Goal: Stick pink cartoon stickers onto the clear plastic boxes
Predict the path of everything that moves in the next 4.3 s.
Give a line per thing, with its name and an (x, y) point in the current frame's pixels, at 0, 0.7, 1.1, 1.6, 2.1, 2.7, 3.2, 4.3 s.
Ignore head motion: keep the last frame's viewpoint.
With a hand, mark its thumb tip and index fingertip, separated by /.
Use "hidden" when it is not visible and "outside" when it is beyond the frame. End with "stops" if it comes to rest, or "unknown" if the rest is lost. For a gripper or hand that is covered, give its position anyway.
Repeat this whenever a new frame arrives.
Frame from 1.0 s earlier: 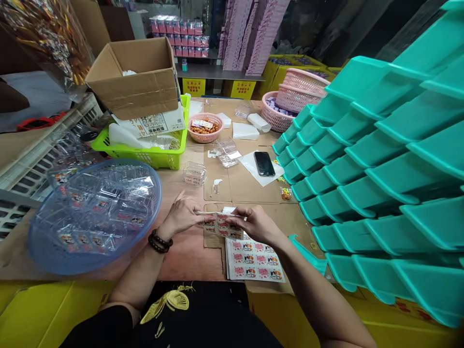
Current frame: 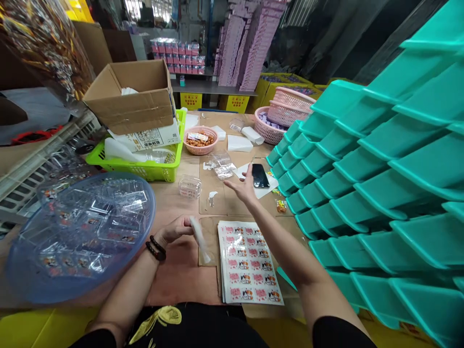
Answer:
partly used pink cartoon sticker sheet: (200, 240) (222, 217) (215, 218) (208, 226) (202, 238) (194, 255) (191, 254) (212, 240)
clear plastic box: hidden (231, 180) (227, 183) (216, 183) (209, 194) (211, 194) (210, 194) (205, 194)
left hand: (199, 229)/(196, 231) (222, 191)/(230, 174) (230, 199)/(235, 178) (207, 182)/(215, 182) unknown
right hand: (224, 181)/(245, 163) (227, 189)/(249, 170) (245, 182)/(270, 172) (247, 180)/(248, 182) (212, 195)/(217, 198) (214, 194)/(219, 198) (212, 196)/(219, 198) (210, 203)/(224, 186)

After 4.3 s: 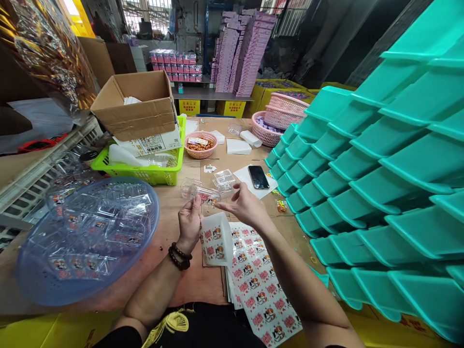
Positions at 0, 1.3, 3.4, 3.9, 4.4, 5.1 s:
partly used pink cartoon sticker sheet: (216, 240) (213, 227) (214, 234) (228, 249) (238, 259) (236, 259)
clear plastic box: (207, 195) (190, 182) stops
clear plastic box: (224, 179) (224, 179) (227, 190) (226, 197) (217, 202) (216, 202)
left hand: (201, 195)/(207, 199) (212, 221)/(210, 218) (228, 200)/(221, 193) (221, 199)/(218, 197) (219, 205)/(218, 200) (216, 206)/(215, 201)
right hand: (213, 204)/(225, 188) (210, 215)/(211, 215) (251, 182)/(273, 171) (249, 187)/(251, 188) (222, 205)/(229, 205) (218, 204)/(229, 206)

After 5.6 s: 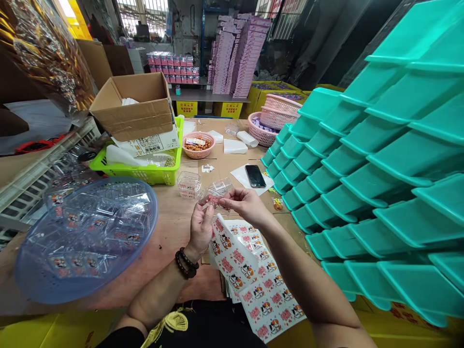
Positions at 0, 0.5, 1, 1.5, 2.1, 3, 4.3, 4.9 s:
partly used pink cartoon sticker sheet: (232, 252) (232, 252) (232, 252) (232, 252) (230, 248) (204, 230) (215, 239) (216, 255)
clear plastic box: (213, 198) (213, 198) (213, 198) (213, 198) (209, 197) (188, 173) stops
left hand: (213, 204)/(210, 197) (213, 203)/(210, 197) (212, 204)/(209, 197) (213, 205)/(209, 197) (202, 197)/(208, 198) (180, 197)/(182, 197) (206, 233)/(204, 226) (208, 228)/(207, 230)
right hand: (217, 201)/(225, 202) (216, 201)/(223, 202) (214, 201)/(223, 202) (213, 200)/(223, 202) (210, 205)/(220, 203) (192, 220)/(195, 210) (220, 236)/(223, 233) (212, 234)/(212, 236)

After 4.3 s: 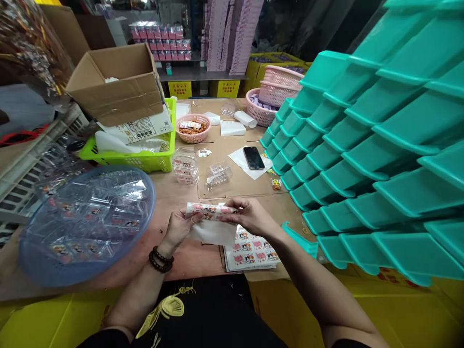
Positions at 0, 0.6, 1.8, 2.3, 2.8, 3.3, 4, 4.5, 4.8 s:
partly used pink cartoon sticker sheet: (213, 220) (215, 235) (203, 234) (216, 234) (207, 255) (200, 274) (198, 275) (205, 272) (198, 273)
clear plastic box: (219, 175) (219, 175) (221, 184) (205, 192) (207, 193) (208, 192) (207, 193) (204, 191) (205, 187)
left hand: (204, 214)/(203, 209) (205, 210)/(206, 213) (217, 189)/(217, 188) (213, 191)/(211, 192) (195, 187)/(210, 187) (195, 189)/(217, 193) (195, 190)/(215, 194) (195, 192)/(208, 195) (190, 193)/(205, 191)
right hand: (218, 217)/(221, 215) (210, 215)/(211, 217) (232, 197)/(229, 157) (231, 185)/(222, 161) (222, 184)/(222, 166) (211, 192)/(220, 197) (207, 194)/(219, 197) (213, 191)/(225, 189) (200, 189)/(199, 173)

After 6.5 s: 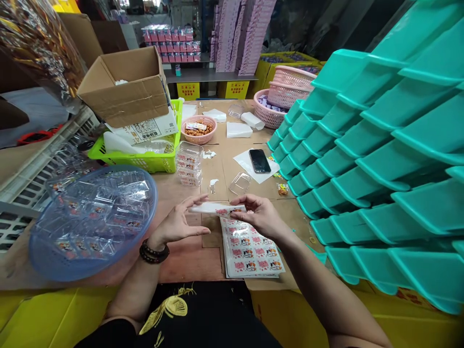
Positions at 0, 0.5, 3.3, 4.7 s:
partly used pink cartoon sticker sheet: (216, 208) (222, 223) (186, 249) (199, 256)
clear plastic box: (240, 184) (240, 184) (219, 191) (217, 191)
left hand: (210, 229)/(210, 196) (216, 219)/(215, 222) (208, 191)/(222, 197) (213, 194)/(221, 202)
right hand: (228, 213)/(230, 206) (224, 217)/(223, 214) (217, 194)/(216, 196) (211, 194)/(212, 196)

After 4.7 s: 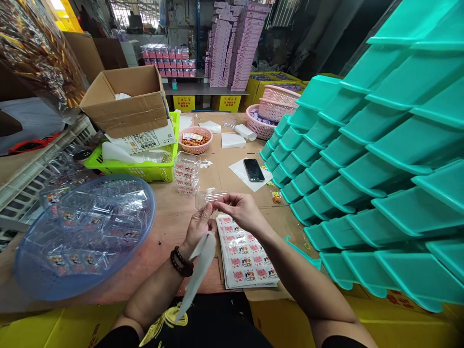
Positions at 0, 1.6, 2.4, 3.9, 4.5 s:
partly used pink cartoon sticker sheet: (199, 266) (202, 261) (211, 239) (190, 235) (183, 248)
clear plastic box: (215, 200) (187, 147) (186, 154) stops
left hand: (211, 203)/(219, 210) (194, 202)/(204, 207) (205, 217)/(206, 215) (179, 241)/(167, 223) (164, 285)/(168, 272)
right hand: (210, 204)/(210, 205) (183, 163)/(193, 138) (216, 225)/(220, 221) (208, 269)/(204, 248) (207, 272)/(199, 264)

